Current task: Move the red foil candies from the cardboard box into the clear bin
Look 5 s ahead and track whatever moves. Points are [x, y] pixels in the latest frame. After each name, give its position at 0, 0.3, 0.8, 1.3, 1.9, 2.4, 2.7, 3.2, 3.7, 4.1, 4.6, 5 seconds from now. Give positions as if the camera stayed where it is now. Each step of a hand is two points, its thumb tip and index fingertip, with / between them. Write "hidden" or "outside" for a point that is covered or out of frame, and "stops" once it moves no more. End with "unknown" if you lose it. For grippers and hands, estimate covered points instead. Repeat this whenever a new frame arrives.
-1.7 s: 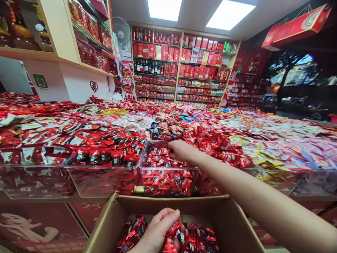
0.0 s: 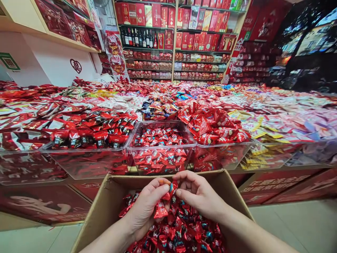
handful of red foil candies: [162, 206] [162, 202] [161, 202] [152, 201] [152, 204] [150, 204] [148, 206] [158, 206] [154, 208] [158, 209] [159, 205] [159, 203]
red foil candy: [171, 189] [176, 185] [175, 186] [163, 190] hidden hidden hidden hidden hidden hidden hidden hidden
red foil candy: hidden hidden hidden hidden hidden hidden [160, 192] [171, 187] [167, 189] [157, 133] hidden hidden
left hand: [169, 185]/[169, 185] [175, 191]/[168, 187] [174, 197]/[164, 193] [165, 197]/[157, 193] [165, 187]/[155, 191] [161, 187]/[154, 188] [152, 188]/[154, 183] [167, 183]/[170, 177] [166, 184]/[166, 192] [164, 192]/[167, 185] [164, 191]/[164, 182] [173, 200]/[171, 192]
right hand: [176, 192]/[174, 181] [176, 190]/[176, 181] [179, 179]/[179, 180] [174, 197]/[162, 188] [160, 131]/[162, 134] [164, 135]/[166, 135] [166, 172]/[163, 172] [176, 184]/[180, 188] [177, 202]/[165, 197] [160, 138]/[156, 135] [153, 138]/[149, 137] [173, 194]/[168, 191]

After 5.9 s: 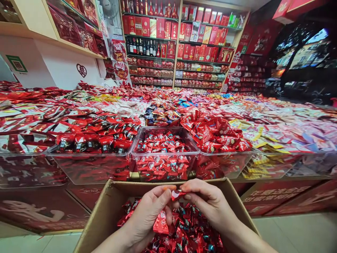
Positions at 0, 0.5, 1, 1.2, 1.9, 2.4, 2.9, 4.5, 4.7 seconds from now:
red foil candy: [177, 194] [177, 192] [160, 142] hidden hidden hidden hidden hidden hidden
red foil candy: hidden hidden hidden hidden hidden [174, 203] [175, 194] hidden hidden
left hand: [171, 190]/[178, 192] [175, 197]/[175, 189] [161, 185]/[167, 188] [165, 190]/[168, 193] [165, 195]/[166, 193] [170, 194]/[171, 191] [173, 193]/[171, 197] unknown
right hand: [188, 195]/[182, 194] [184, 200]/[181, 184] [162, 148]/[161, 148] [145, 133]/[147, 133] [145, 133]/[143, 133] [176, 215]/[168, 202] [181, 198]/[184, 197] [153, 135]/[154, 136] [148, 166]/[144, 164]

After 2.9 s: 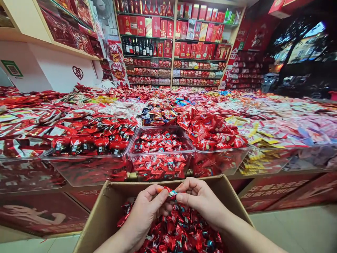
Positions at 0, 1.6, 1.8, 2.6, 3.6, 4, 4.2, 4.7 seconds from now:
handful of red foil candies: hidden hidden hidden hidden [164, 200] [164, 204] [163, 205] [167, 214]
red foil candy: hidden hidden hidden hidden [173, 197] [174, 193] [177, 188] hidden
right hand: [177, 197]/[181, 196] [150, 136]/[152, 136] [144, 166]/[140, 165] outside [178, 198]/[174, 177] [176, 203]/[171, 188] [182, 188]/[177, 176] [140, 140]/[141, 137]

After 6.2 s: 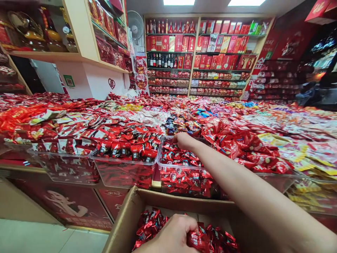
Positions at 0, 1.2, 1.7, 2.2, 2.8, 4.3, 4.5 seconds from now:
handful of red foil candies: [198, 241] [188, 213] [191, 224] [191, 224] [189, 210] hidden hidden
red foil candy: hidden [200, 205] [182, 146] hidden hidden hidden hidden
red foil candy: hidden hidden hidden hidden [194, 210] [200, 187] [185, 153]
left hand: outside/[192, 248] [199, 215]/[190, 220] [200, 225]/[197, 228] [195, 229]/[196, 227] [202, 220]/[196, 204] [202, 231]/[199, 204] [205, 236]/[207, 216]
right hand: [172, 144]/[173, 143] [204, 216]/[201, 204] [187, 153]/[179, 142] [165, 148]/[166, 149] [200, 214]/[196, 206] [208, 192]/[203, 188] [186, 154]/[183, 154]

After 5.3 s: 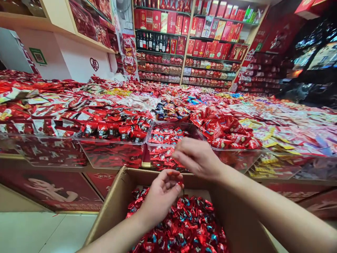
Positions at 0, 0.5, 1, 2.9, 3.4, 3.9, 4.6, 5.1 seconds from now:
red foil candy: hidden [191, 194] [187, 183] hidden hidden hidden hidden hidden
left hand: [181, 187]/[180, 176] [188, 186]/[186, 176] [189, 186]/[190, 178] unknown
right hand: [174, 155]/[174, 160] [193, 183]/[191, 180] [199, 184]/[194, 186] [185, 195]/[182, 194] unknown

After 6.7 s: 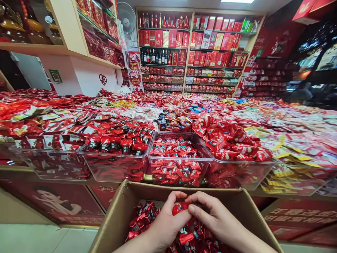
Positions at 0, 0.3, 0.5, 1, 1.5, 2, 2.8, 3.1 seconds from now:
red foil candy: hidden [192, 196] [193, 194] [192, 198] [192, 203] [187, 132] hidden hidden
left hand: [195, 209]/[189, 200] [193, 206]/[191, 199] [194, 204]/[193, 202] [187, 205]/[193, 209] [192, 203]/[193, 201] [190, 207]/[188, 203] [180, 195]/[182, 195] [184, 195]/[187, 194]
right hand: [189, 208]/[186, 206] [196, 191]/[194, 196] [198, 189]/[197, 196] [198, 191]/[196, 194] [196, 209]/[193, 203] [190, 133]/[191, 135] [178, 190]/[181, 189] [190, 211]/[188, 215]

